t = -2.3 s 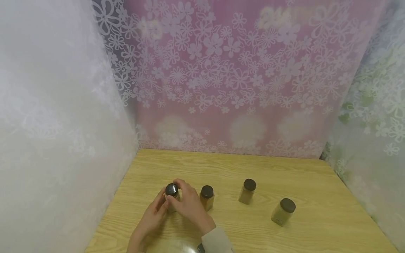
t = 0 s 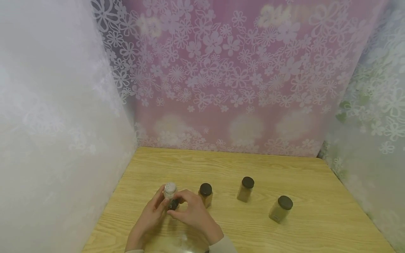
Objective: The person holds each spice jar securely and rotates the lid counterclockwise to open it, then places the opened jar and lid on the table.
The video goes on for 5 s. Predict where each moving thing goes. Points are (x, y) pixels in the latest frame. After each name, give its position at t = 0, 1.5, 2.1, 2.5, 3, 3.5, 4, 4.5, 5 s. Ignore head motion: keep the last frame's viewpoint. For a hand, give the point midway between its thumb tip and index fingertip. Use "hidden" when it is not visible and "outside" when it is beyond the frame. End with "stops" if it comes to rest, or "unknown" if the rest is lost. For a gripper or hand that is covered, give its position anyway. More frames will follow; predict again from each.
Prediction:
black jar lid with white liner: (174, 204) (172, 229) (174, 233) stops
left hand: (172, 191) (171, 191) (171, 191) (171, 191) (160, 181) (189, 180) (200, 184) (206, 189) (210, 193)
right hand: (175, 206) (175, 231) (177, 234) (178, 234) (185, 206) (206, 185) (210, 181) (210, 185) (209, 187)

